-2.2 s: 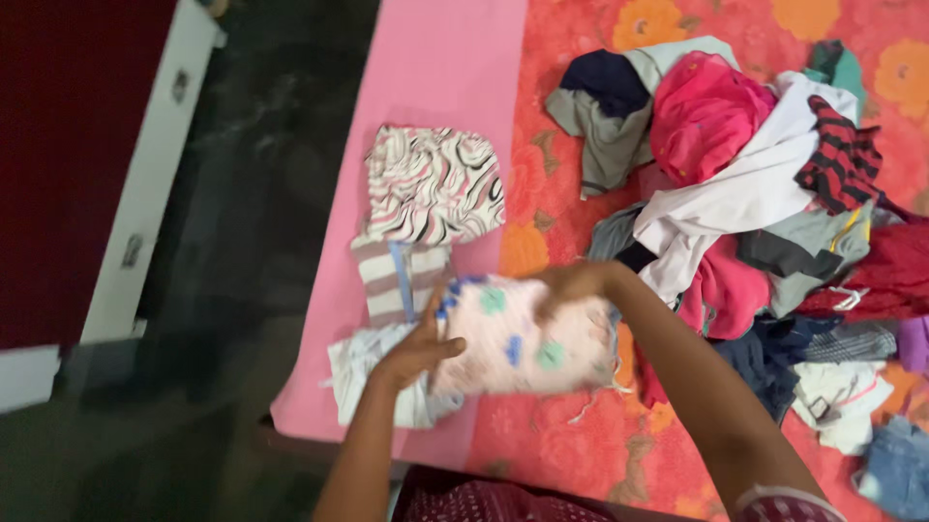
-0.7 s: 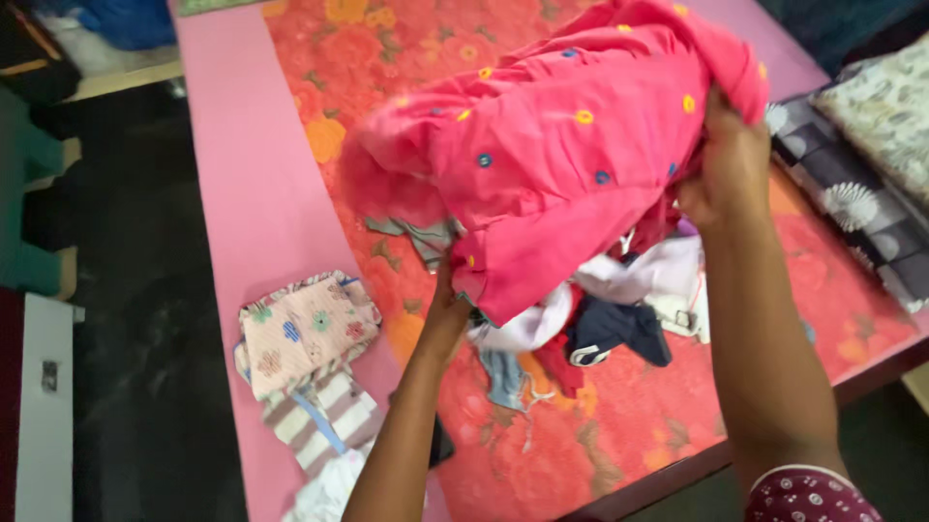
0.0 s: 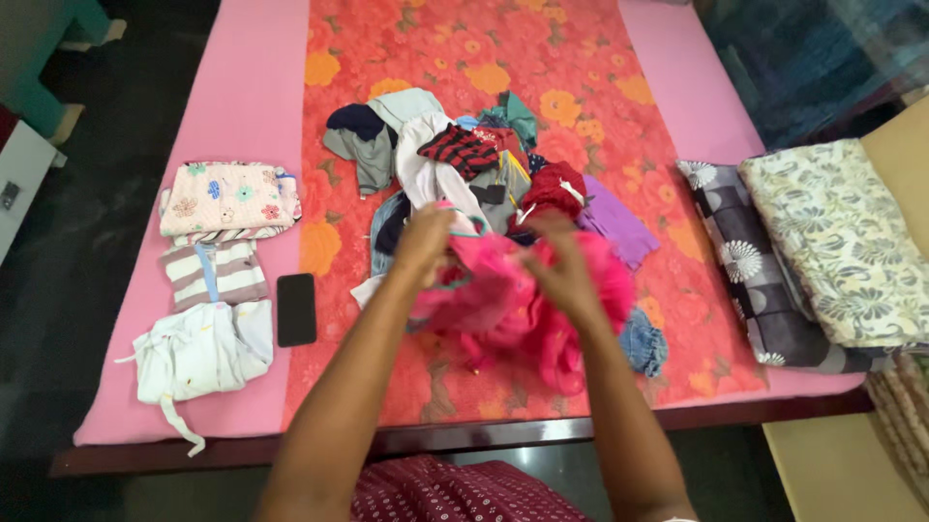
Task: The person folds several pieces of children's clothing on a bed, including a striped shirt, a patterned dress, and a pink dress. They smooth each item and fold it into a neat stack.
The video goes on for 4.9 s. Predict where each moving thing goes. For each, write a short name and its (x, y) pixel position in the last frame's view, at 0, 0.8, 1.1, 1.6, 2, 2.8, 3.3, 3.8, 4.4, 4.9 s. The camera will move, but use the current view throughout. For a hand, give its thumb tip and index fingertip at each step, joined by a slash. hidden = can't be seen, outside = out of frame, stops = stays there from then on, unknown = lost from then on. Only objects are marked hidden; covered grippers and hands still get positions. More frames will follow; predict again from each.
bright pink dress: (523, 304) (442, 311) (366, 302) (359, 330) (367, 367) (378, 329) (272, 242) (355, 343) (344, 324) (342, 326)
left hand: (456, 213)/(467, 213) (342, 281)/(344, 259) (285, 224)/(283, 215) (250, 223)/(281, 214) (277, 285)/(300, 275) (270, 372)/(263, 346) (185, 357)/(174, 328) (290, 458)/(292, 455) (330, 309)/(330, 289) (385, 313)/(383, 315)
right hand: (523, 262)/(532, 234) (486, 203)/(489, 148) (454, 217)/(453, 193) (388, 244)/(377, 220) (396, 283)/(399, 265) (345, 168)/(380, 175) (471, 142)/(476, 109) (507, 361)/(501, 350) (479, 342)/(485, 328) (452, 305)/(457, 308)

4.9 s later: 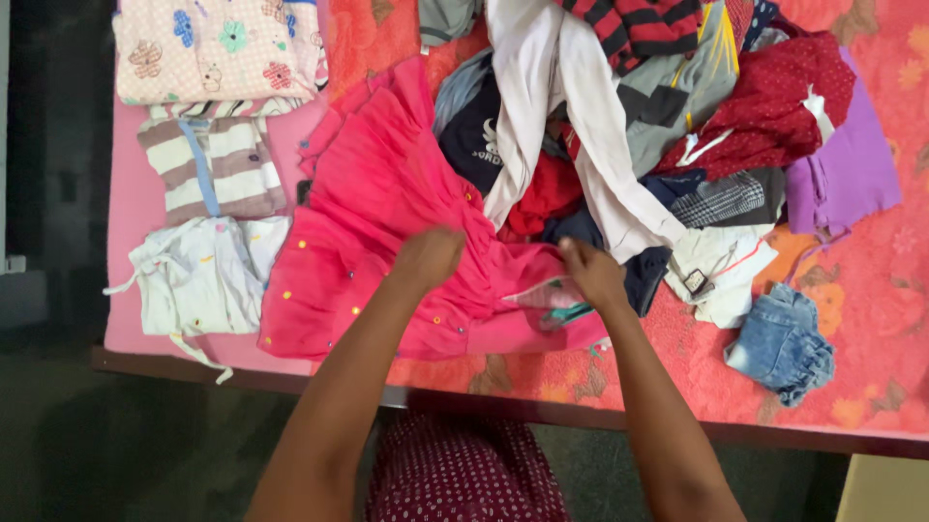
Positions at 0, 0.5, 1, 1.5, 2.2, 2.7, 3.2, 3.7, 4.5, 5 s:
bright pink dress: (399, 239) (427, 272) (413, 299) (418, 301) (421, 308) (356, 305) (373, 289) (410, 287) (375, 292) (311, 241)
left hand: (458, 251)/(455, 249) (385, 175)/(381, 179) (364, 358)/(364, 348) (498, 340)/(492, 302) (390, 335)/(363, 310) (450, 356)/(449, 330) (390, 344)/(388, 349) (407, 298)/(457, 292) (370, 316)/(359, 315) (258, 258)/(260, 222)
right hand: (559, 249)/(564, 247) (618, 275)/(619, 264) (614, 340)/(618, 310) (590, 310)/(598, 296) (597, 332)/(605, 325) (421, 370)/(423, 337) (457, 328)/(492, 294) (452, 325)/(480, 303) (383, 333)/(394, 291) (291, 340)/(258, 316)

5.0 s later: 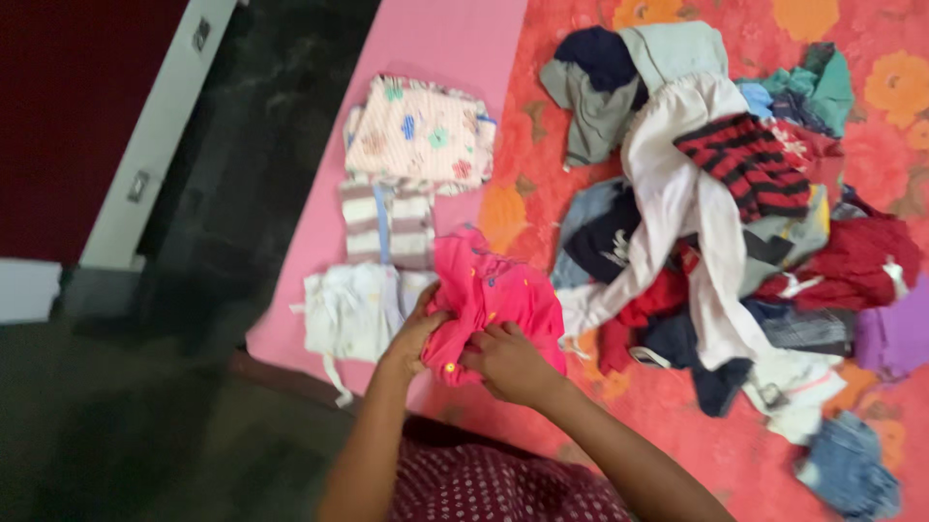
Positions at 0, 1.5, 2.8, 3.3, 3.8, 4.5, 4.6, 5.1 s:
bright pink dress: (493, 307) (420, 127) stops
dark red dotted dress: (849, 264) hidden (859, 249) (757, 316) (761, 436) outside outside (677, 481)
red and black striped garment: (745, 164) (745, 164) (660, 243) (647, 245) stops
pinkish white leggings: (682, 203) (682, 203) (653, 307) (678, 441) stops
left hand: (448, 312)/(442, 283) (423, 146)/(416, 121) (657, 323)/(661, 289) (728, 334)/(742, 293) (607, 400)/(595, 360) outside outside outside/(537, 458)
right hand: (478, 384)/(457, 360) (418, 130)/(435, 102) (857, 269)/(908, 265) (819, 392)/(826, 384) outside outside outside outside

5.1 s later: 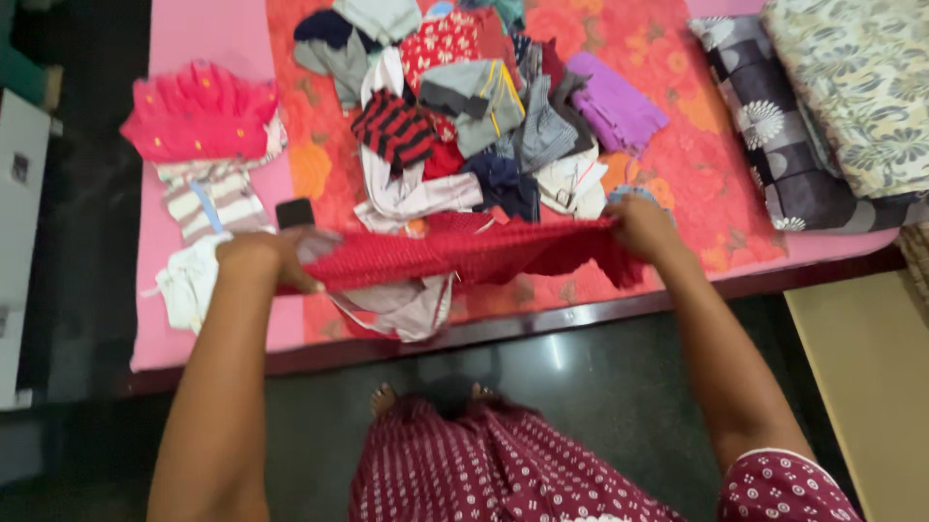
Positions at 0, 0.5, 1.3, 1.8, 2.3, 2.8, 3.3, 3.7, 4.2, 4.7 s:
dark red dotted dress: (464, 258) (498, 248) (498, 232) (524, 250) (476, 276) (428, 290) (385, 241) (367, 266) (283, 282) (270, 257)
left hand: (316, 299)/(310, 249) (391, 183)/(364, 183) (406, 225)/(411, 215) (385, 248)/(375, 214) (340, 237)/(311, 195) (325, 214)/(317, 193) (245, 170)/(230, 164) (244, 183)/(225, 181) (274, 162)/(287, 140) (305, 254)/(309, 201)
right hand: (607, 236)/(605, 222) (570, 197)/(578, 166) (552, 160)/(511, 130) (667, 137)/(659, 99) (579, 163)/(577, 128) (507, 138)/(498, 121) (465, 157)/(461, 131) (439, 127)/(435, 130) (281, 199)/(259, 123) (204, 112)/(180, 45)

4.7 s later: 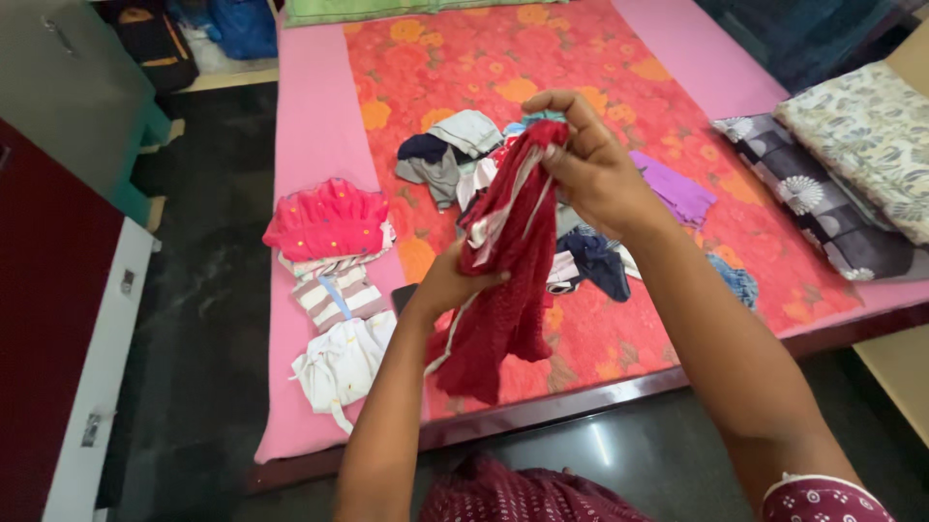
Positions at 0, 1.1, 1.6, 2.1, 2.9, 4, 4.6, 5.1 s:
dark red dotted dress: (505, 268) (469, 306) (482, 304) (387, 247) (295, 167) (312, 203) stops
red and black striped garment: (492, 207) (492, 207) (492, 207) (492, 207) (492, 207) (501, 204) (473, 215) (473, 215)
grey garment with yellow trim: (556, 177) (556, 177) (556, 177) (556, 177) (556, 177) (556, 177) (575, 180) (622, 183)
left hand: (501, 276)/(492, 237) (458, 290)/(468, 269) (451, 357)/(463, 303) (389, 261)/(403, 250) (286, 164)/(281, 149) (497, 211)/(495, 200) (573, 206)/(547, 184) (589, 191)/(592, 196)
right hand: (538, 147)/(531, 107) (491, 289)/(485, 255) (455, 235)/(440, 210) (407, 241)/(378, 191) (306, 207)/(300, 187) (520, 217)/(523, 212) (582, 178)/(596, 180) (641, 188)/(640, 187)

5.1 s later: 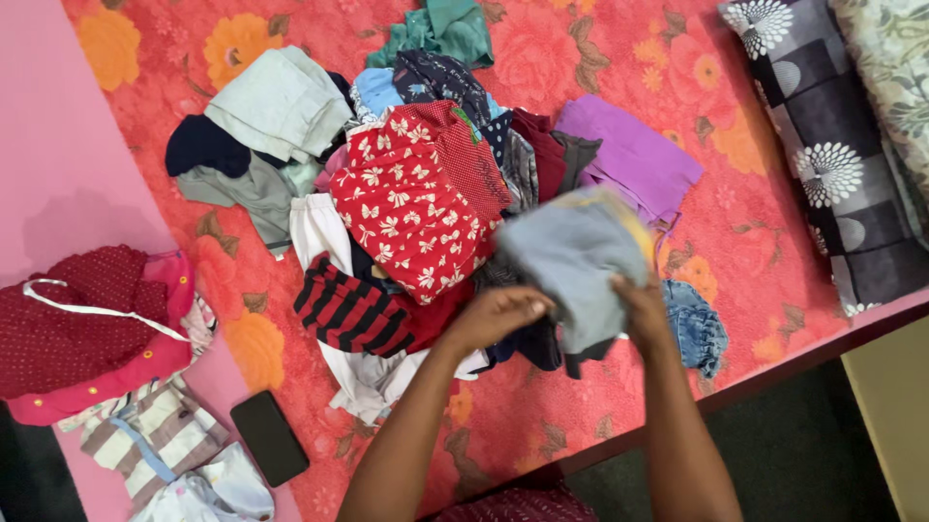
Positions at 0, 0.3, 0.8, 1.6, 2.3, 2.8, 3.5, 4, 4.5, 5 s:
grey garment with yellow trim: (578, 268) (612, 238) (628, 261) stops
red butterfly print dress: (421, 196) (429, 201) (432, 299) outside outside outside outside (330, 517) (350, 492) (362, 492)
left hand: (524, 296)/(530, 288) (420, 252)/(387, 248) (441, 366)/(429, 344) outside outside outside outside (362, 521)/(311, 507) outside/(385, 520) (399, 509)/(409, 475)
right hand: (606, 276)/(606, 257) (615, 264)/(654, 244) (480, 276)/(483, 250) outside outside outside outside (381, 491)/(390, 457) (438, 506)/(453, 469) (440, 516)/(450, 498)

